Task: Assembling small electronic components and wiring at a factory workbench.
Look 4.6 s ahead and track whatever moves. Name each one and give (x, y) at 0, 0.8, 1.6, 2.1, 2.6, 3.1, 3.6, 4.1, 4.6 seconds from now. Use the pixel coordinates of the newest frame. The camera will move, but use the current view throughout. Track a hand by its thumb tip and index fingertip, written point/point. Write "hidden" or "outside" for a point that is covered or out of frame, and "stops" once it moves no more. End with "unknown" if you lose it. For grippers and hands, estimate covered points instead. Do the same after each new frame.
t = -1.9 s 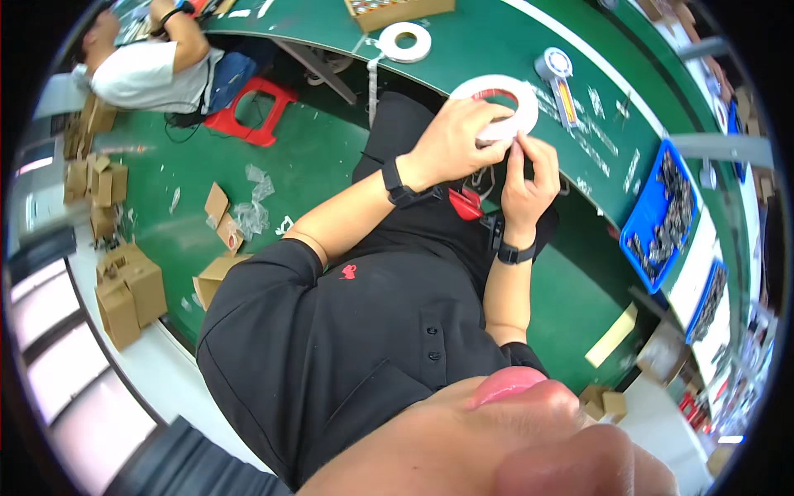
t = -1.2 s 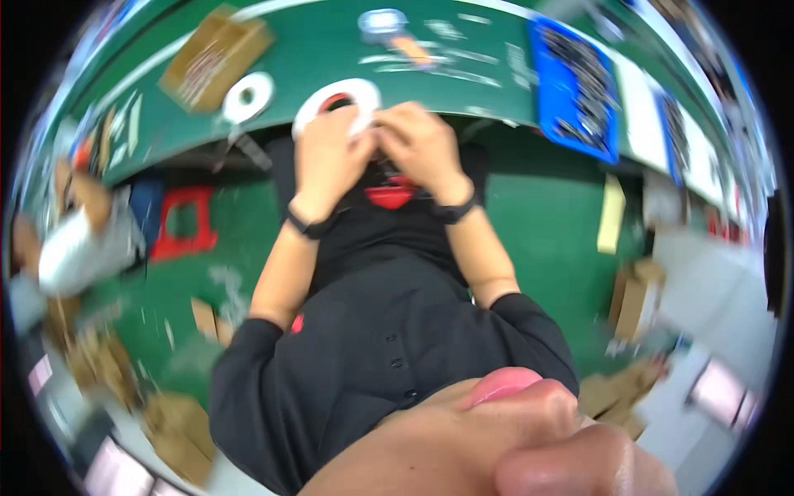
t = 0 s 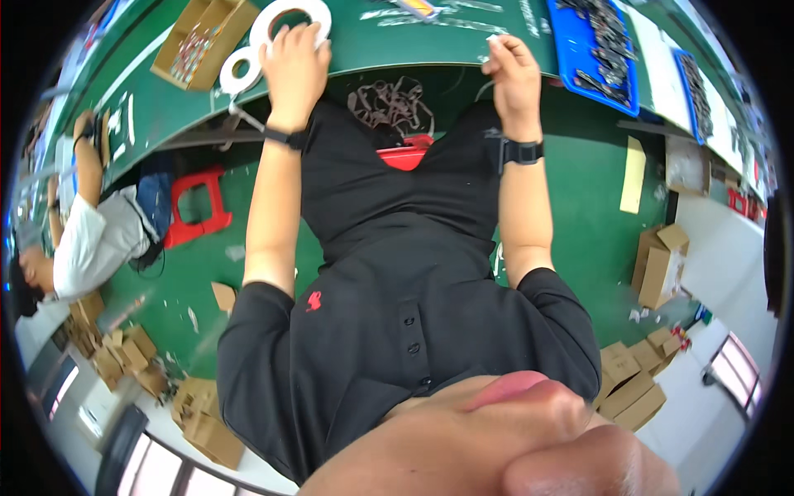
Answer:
lavender handheld fan body: (412, 5) (416, 4) outside outside outside outside outside (404, 5) (400, 5)
small piece of white tape: (493, 40) (432, 13) (422, 14) hidden hidden hidden hidden hidden hidden
left hand: (324, 46)/(317, 23) (411, 29)/(422, 6) (399, 30)/(419, 9) (396, 29)/(416, 9) (389, 34)/(416, 14) (392, 34)/(423, 14) (405, 32)/(423, 16) (411, 24)/(423, 12) (409, 26)/(416, 8)
right hand: (493, 43)/(490, 39) (431, 18)/(434, 17) (427, 17)/(431, 20) (425, 17)/(436, 23) (426, 20)/(435, 25) (431, 17)/(431, 20) (434, 12)/(434, 13) (435, 11)/(436, 4) (431, 15)/(431, 7)

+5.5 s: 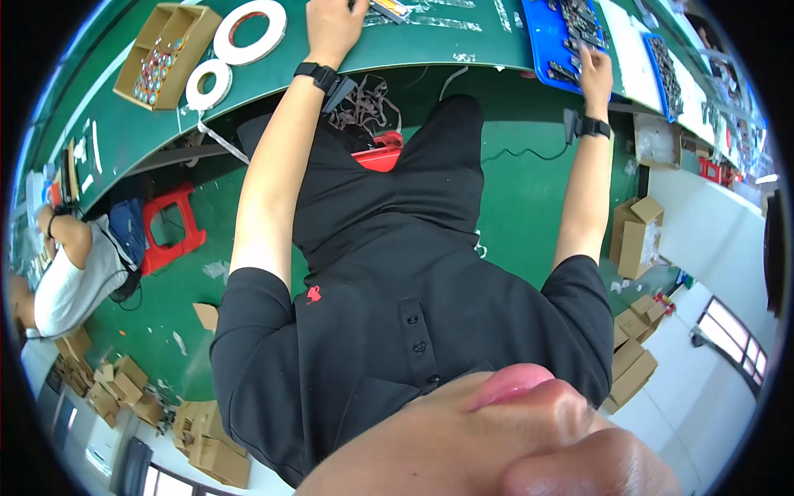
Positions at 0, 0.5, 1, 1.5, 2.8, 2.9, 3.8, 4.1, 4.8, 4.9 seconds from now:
lavender handheld fan body: (378, 5) outside (390, 7) (394, 9) (401, 12) (402, 13) (404, 15) (410, 2) outside outside
narrow black circuit board: hidden (612, 69) (575, 18) (437, 10) (428, 5) (429, 6) (419, 10) (414, 9) (404, 8) (402, 8)
left hand: outside outside outside outside outside outside (398, 3)/(405, 1) (402, 8)/outside (394, 11)/(399, 3) (393, 11)/(398, 3)
right hand: (578, 45)/(585, 52) (602, 69)/(623, 75) (560, 25)/(584, 16) outside (436, 3)/outside (435, 3)/outside (419, 5)/outside (414, 10)/outside (406, 15)/outside (403, 16)/outside

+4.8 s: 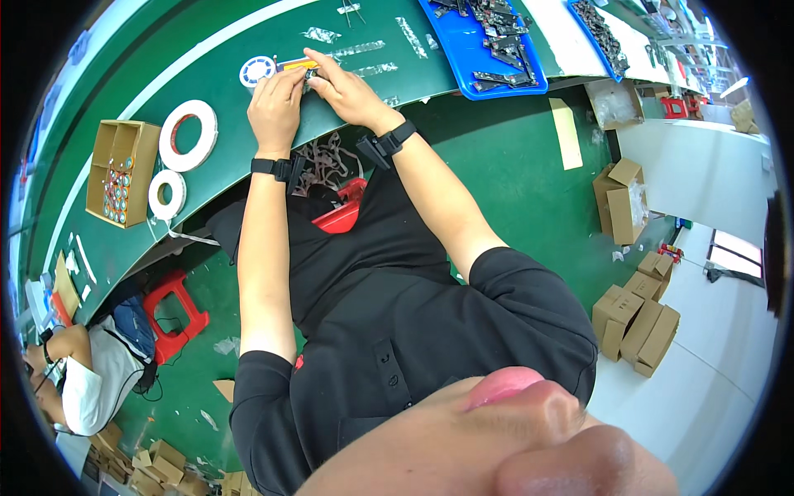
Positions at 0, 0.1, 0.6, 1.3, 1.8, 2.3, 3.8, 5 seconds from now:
left hand: (301, 80)/(303, 71) (300, 80)/(302, 71) (294, 78)/(294, 71) (295, 78)/(295, 67) (289, 78)/(287, 68) (287, 77)/(284, 70) (282, 70)/(278, 63) (283, 69)/(278, 63)
right hand: (312, 82)/(307, 50) (310, 83)/(305, 51) (305, 79)/(292, 56) (305, 77)/(291, 59) (339, 53)/(331, 34) (325, 68)/(310, 57) (349, 50)/(331, 41) (327, 72)/(319, 57)

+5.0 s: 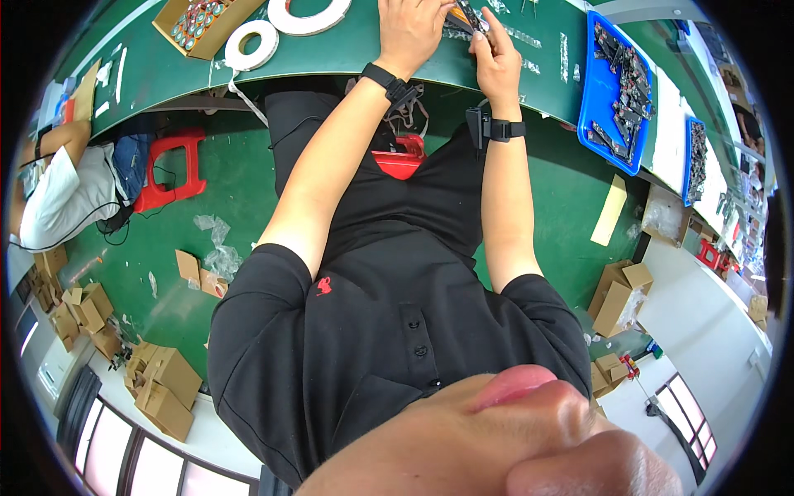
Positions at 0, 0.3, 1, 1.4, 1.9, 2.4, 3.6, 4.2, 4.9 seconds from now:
right hand: (477, 33)/(477, 15) (478, 34)/(476, 15) (474, 33)/(473, 14) (474, 33)/(472, 16) (476, 33)/(472, 17) (484, 35)/(477, 22) (490, 28)/(486, 19) (483, 27)/(494, 18) (475, 20)/(484, 9)

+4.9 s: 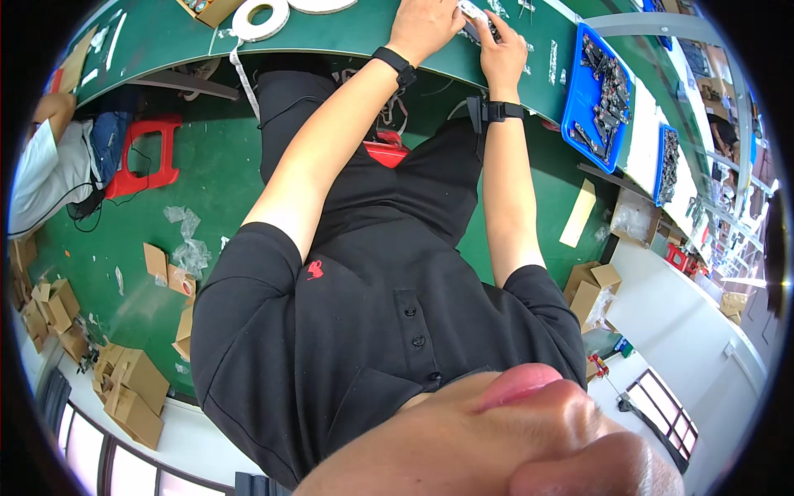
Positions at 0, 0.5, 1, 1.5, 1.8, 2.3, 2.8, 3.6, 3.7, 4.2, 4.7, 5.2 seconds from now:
lavender handheld fan body: (466, 14) (463, 13) (477, 20) (473, 3) (469, 3) (471, 13) (458, 7) outside outside outside stops
left hand: (462, 8)/outside (454, 5)/outside (457, 15)/outside (459, 15)/(464, 4) (460, 17)/(463, 3) (457, 19)/outside (457, 21)/(468, 2) outside (449, 7)/outside (441, 11)/outside unknown
right hand: (476, 21)/(486, 13) (474, 21)/(481, 8) (473, 9)/(478, 6) (471, 18)/outside (494, 25)/(496, 4) (496, 24)/(494, 10) (468, 29)/(492, 3) outside outside outside outside outside

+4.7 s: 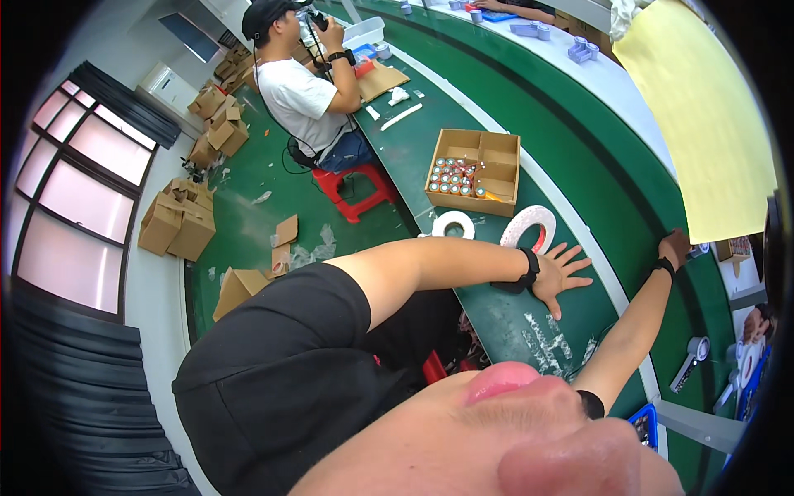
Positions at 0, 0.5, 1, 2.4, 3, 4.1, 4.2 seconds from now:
large white tape roll: (528, 233) (528, 233) (528, 233) (528, 233) (528, 233) (502, 239) (503, 244)
lavender handheld fan body: (689, 248) (620, 305) (551, 355) (594, 309) stops
right hand: (674, 237)/(678, 232) (622, 325)/(622, 304) (553, 375)/(553, 358) (538, 394)/(538, 390) (593, 398)/(577, 394) (596, 404)/(591, 400) (594, 402)/(591, 398)

